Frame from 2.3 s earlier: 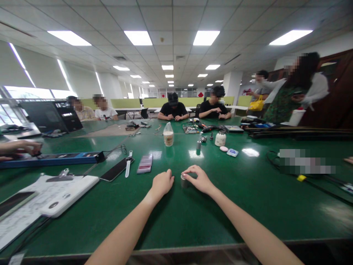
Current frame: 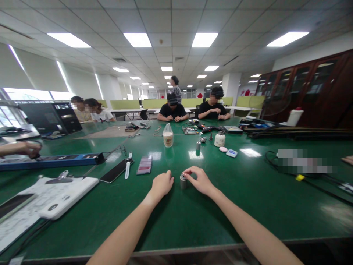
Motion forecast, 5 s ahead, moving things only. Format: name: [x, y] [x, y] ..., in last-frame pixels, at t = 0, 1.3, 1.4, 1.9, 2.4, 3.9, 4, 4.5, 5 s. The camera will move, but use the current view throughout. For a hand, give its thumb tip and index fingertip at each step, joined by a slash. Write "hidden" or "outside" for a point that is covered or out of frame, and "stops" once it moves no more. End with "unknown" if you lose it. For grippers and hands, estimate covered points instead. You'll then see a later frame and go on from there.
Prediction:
small blue and white packet: [232, 153] [232, 153] [232, 153] [232, 153] [232, 153] [230, 140] [210, 135] [156, 152] hidden
smartphone with pink screen: [145, 165] [145, 165] [145, 165] [145, 165] [145, 165] [145, 165] [145, 165] [141, 163] [149, 159]
left hand: [173, 178]/[170, 178] [173, 178]/[170, 178] [173, 178]/[170, 178] [172, 177]/[170, 178] [172, 178]/[170, 178] [154, 164]/[142, 157] [154, 164]/[141, 156] [148, 161]/[137, 154] [156, 156]/[145, 150]
right hand: [185, 174]/[183, 174] [191, 171]/[189, 171] [192, 174]/[191, 174] [190, 172]/[189, 172] [183, 174]/[181, 174] [223, 139]/[225, 133] [210, 139]/[211, 132] [157, 153]/[156, 152] [157, 157]/[154, 151]

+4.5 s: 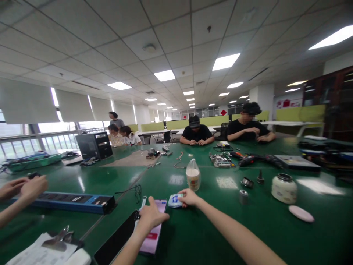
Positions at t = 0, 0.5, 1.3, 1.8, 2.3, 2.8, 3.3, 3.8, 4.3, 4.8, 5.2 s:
smartphone with pink screen: [154, 227] [165, 213] [163, 206] stops
left hand: [164, 216]/[152, 200] [176, 205]/[162, 193] [208, 245]/[206, 231] outside outside outside outside outside outside outside outside
right hand: [178, 200]/[176, 196] [178, 205]/[174, 195] outside outside outside outside outside outside outside outside outside

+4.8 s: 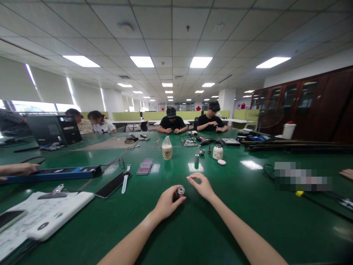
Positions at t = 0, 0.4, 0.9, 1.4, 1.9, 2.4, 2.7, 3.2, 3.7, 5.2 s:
left hand: [184, 198]/[184, 188] [183, 195]/[182, 184] [183, 195]/[182, 184] [181, 192]/[181, 185] [179, 185]/[178, 181] [180, 185]/[181, 184] [172, 186]/[171, 185] [178, 185]/[179, 184] [179, 187]/[181, 182] [181, 197]/[182, 186]
right hand: [188, 181]/[187, 181] [190, 191]/[189, 189] [179, 178]/[178, 179] [180, 184]/[178, 183] [179, 192]/[178, 184] [178, 198]/[180, 188] [177, 198]/[180, 188] [177, 197]/[181, 188] [181, 194]/[180, 184] [186, 180]/[185, 180]

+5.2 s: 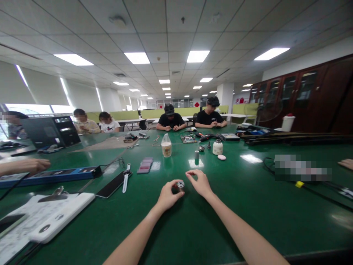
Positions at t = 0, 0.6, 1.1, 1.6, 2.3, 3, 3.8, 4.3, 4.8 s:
left hand: [182, 193]/[183, 182] [182, 187]/[181, 179] [177, 178]/[179, 176] [171, 183]/[171, 182] [182, 185]/[183, 179] [184, 190]/[183, 181] [183, 189]/[182, 177] [184, 189]/[184, 178] [182, 180]/[183, 176]
right hand: [187, 176]/[186, 176] [186, 176]/[182, 175] [193, 177]/[190, 185] [192, 179]/[191, 188] [189, 179]/[185, 184] [188, 177]/[188, 178] [185, 178]/[184, 177] [184, 180]/[181, 178] [184, 180]/[180, 179]

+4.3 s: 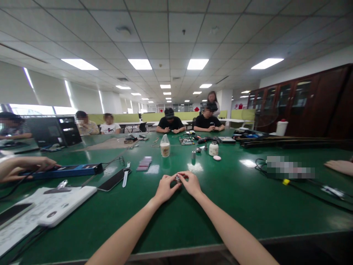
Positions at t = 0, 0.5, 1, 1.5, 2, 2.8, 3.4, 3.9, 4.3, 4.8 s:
left hand: [180, 184]/[180, 174] [178, 176]/[179, 173] [178, 175]/[178, 174] [178, 176]/[179, 176] [169, 177]/[168, 178] [178, 175]/[180, 176] [177, 175]/[179, 173] [172, 172]/[175, 173] [170, 173]/[170, 176] [169, 173]/[171, 176]
right hand: [180, 176]/[177, 174] [180, 176]/[176, 175] [180, 180]/[178, 176] [179, 185]/[178, 177] [176, 185]/[177, 178] [177, 185]/[178, 179] [179, 181]/[179, 175] [177, 176]/[177, 176] [186, 176]/[186, 176] [183, 173]/[182, 173]

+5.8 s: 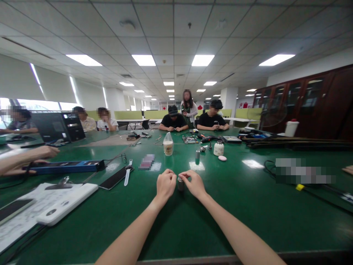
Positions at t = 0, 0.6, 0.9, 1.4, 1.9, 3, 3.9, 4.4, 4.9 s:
left hand: [174, 174]/[177, 181] [181, 177]/[181, 177] [180, 174]/[180, 174] [173, 177]/[173, 178] [181, 177]/[182, 177] [182, 177]/[182, 178] [171, 173]/[174, 180] [175, 171]/[175, 179] [180, 175]/[180, 176]
right hand: [181, 175]/[179, 176] [186, 177]/[181, 176] [182, 187]/[180, 178] [179, 187]/[179, 179] [180, 187]/[180, 179] [182, 186]/[180, 177] [191, 177]/[191, 178] [185, 172]/[185, 173] [186, 173]/[182, 171]

